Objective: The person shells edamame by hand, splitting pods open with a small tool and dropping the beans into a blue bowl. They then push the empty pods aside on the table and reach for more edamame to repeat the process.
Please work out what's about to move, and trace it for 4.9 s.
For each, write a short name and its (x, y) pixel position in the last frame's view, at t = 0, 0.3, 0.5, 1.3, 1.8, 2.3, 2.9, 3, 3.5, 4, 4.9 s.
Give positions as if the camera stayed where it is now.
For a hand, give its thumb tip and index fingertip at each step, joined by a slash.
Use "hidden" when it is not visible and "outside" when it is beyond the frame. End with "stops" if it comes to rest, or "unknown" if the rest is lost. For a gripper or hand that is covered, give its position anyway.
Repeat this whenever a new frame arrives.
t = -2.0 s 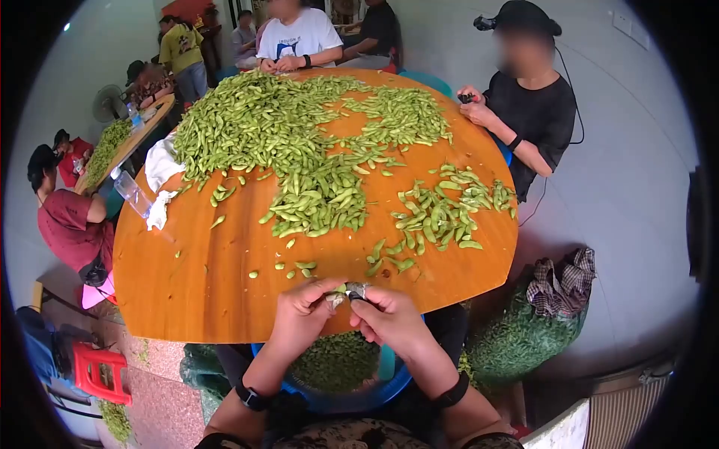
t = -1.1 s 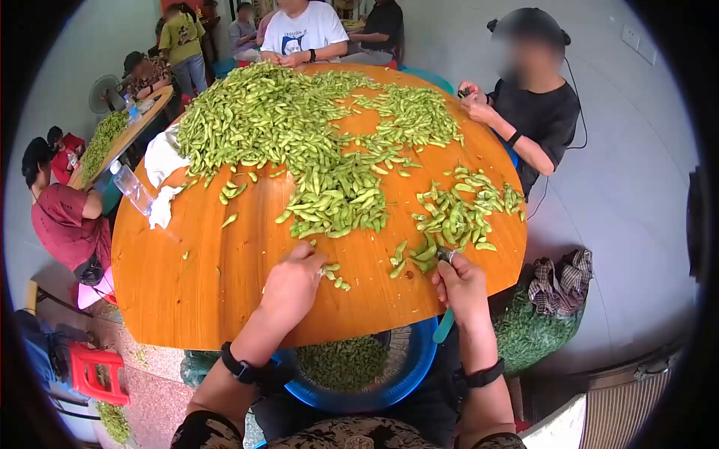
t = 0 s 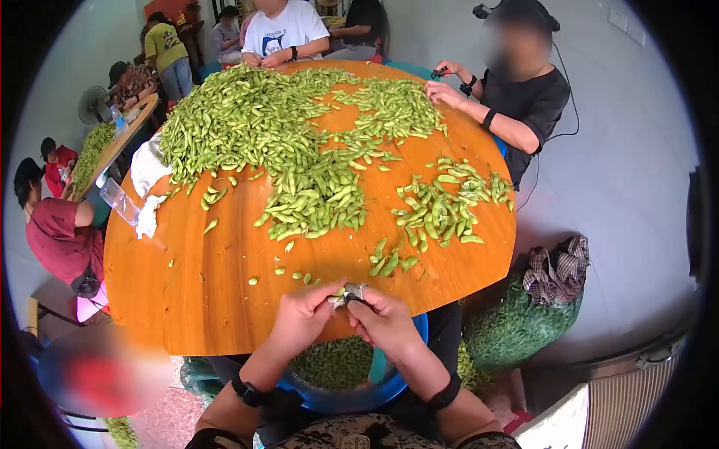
small shelling tool with teal handle: (372, 323) (370, 323) (373, 323) (370, 321) (367, 324) (373, 329) (375, 335) (376, 334) (375, 336) (373, 337) (393, 311)
green edamame pod: (339, 293) (341, 290) (341, 289) (340, 295) (341, 300) (338, 296) (342, 300) (342, 301) (343, 297) (337, 299) (369, 299)
left hand: (331, 304)/(341, 282) (330, 297)/(344, 283) (329, 295)/(344, 282) (333, 294)/(343, 281) (338, 305)/(349, 289) (335, 302)/(344, 284) (338, 318)/(339, 297) (340, 317)/(339, 295) (342, 313)/(338, 294) (326, 307)/(336, 292) (328, 290)/(332, 277)
right hand: (351, 304)/(344, 307) (352, 300)/(344, 298) (353, 299)/(344, 299) (354, 313)/(353, 311) (352, 312)/(348, 307) (352, 306)/(346, 306) (355, 306)/(349, 304) (356, 307)/(350, 306) (356, 308)/(350, 305) (356, 308)/(348, 303) (380, 304)/(378, 295)

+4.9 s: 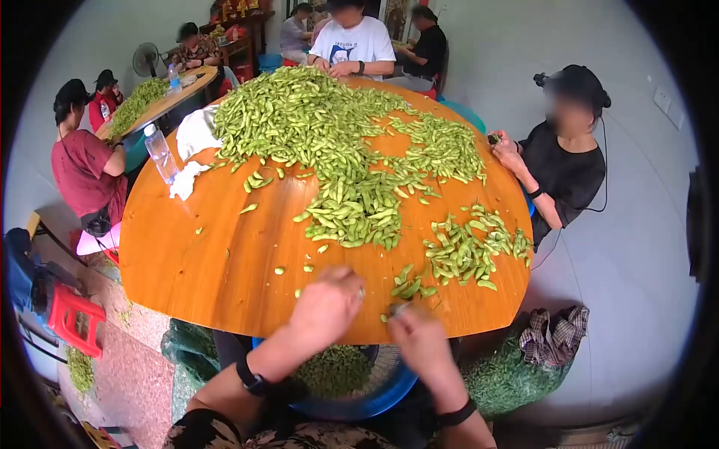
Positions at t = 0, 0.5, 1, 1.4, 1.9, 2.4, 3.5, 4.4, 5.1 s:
small shelling tool with teal handle: (407, 330) (407, 315) (398, 339) (397, 336) (397, 336) (396, 318) (450, 319) (394, 315) (393, 331)
green edamame pod: hidden hidden (379, 294) (376, 298) (375, 291) (366, 277) hidden hidden hidden
green edamame pod: hidden hidden hidden hidden hidden hidden hidden (363, 270) (370, 290)
left hand: (355, 296)/(361, 285) (360, 262)/(360, 258) (367, 308)/(382, 288) (368, 306)/(377, 295) (366, 297)/(376, 286) (360, 284)/(368, 280) (325, 244)/(327, 235) (349, 277)/(362, 262) (362, 299)/(373, 284)
right hand: (397, 321)/(397, 312) (393, 304)/(387, 300) (389, 310)/(382, 312) (386, 310)/(378, 309) (385, 304)/(382, 302) (382, 296)/(374, 293) (451, 291)/(444, 289) (378, 290)/(372, 293) (381, 302)/(372, 297)

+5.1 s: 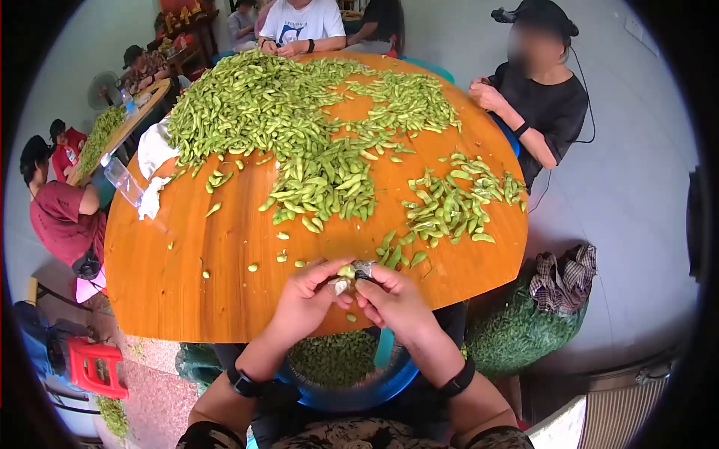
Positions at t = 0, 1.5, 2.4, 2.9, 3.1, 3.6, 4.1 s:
small shelling tool with teal handle: (382, 311) (375, 301) (372, 308) (375, 300) (377, 305) (370, 296) (379, 301)
right hand: (362, 281)/(351, 277) (354, 292)/(351, 294) (349, 291)/(345, 298) (354, 280)/(346, 275) (354, 287)/(347, 291) (352, 288)/(348, 282) (355, 282)/(348, 278)

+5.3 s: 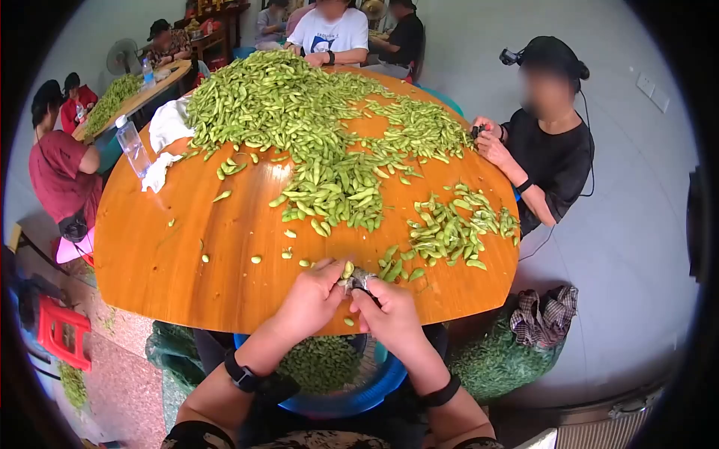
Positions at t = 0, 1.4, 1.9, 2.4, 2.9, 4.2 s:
small shelling tool with teal handle: (376, 309) (390, 304) (435, 295) (434, 295) (433, 296) (392, 323)
green edamame pod: (348, 271) (363, 262) hidden hidden hidden hidden
bunch of shelled green beans: (297, 260) (297, 260) (297, 260) (338, 290) hidden (348, 327)
left hand: (338, 285)/(351, 259) (341, 286)/(356, 275) (222, 269)/(205, 244) (325, 280)/(336, 256) (363, 344)/(381, 332) (350, 297)/(370, 271)
right hand: (356, 295)/(353, 298) (375, 277)/(368, 265) (428, 262)/(422, 264) (429, 262)/(425, 268) (429, 263)/(423, 264) (374, 303)/(366, 302)

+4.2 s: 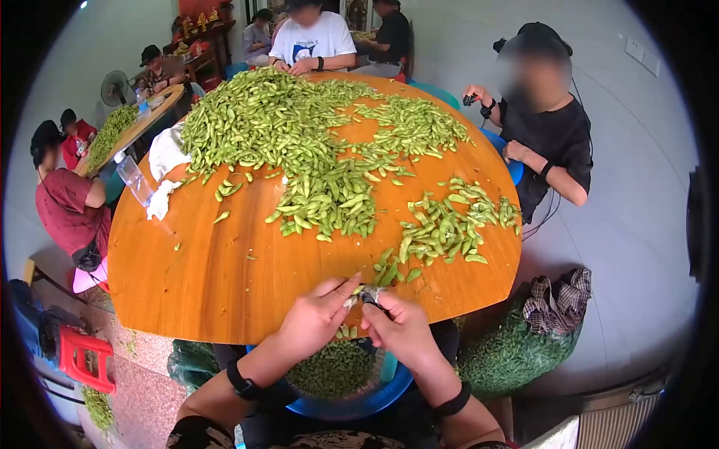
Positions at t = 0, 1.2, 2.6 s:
small shelling tool with teal handle: (385, 327) (379, 314) (372, 301)
green edamame pod: (357, 290) (351, 279) (332, 269)
left hand: (344, 304)/(360, 277) (344, 295)/(358, 268) (334, 281)/(340, 260)
right hand: (365, 308)/(359, 307) (362, 291)/(356, 291) (351, 288)/(345, 280)

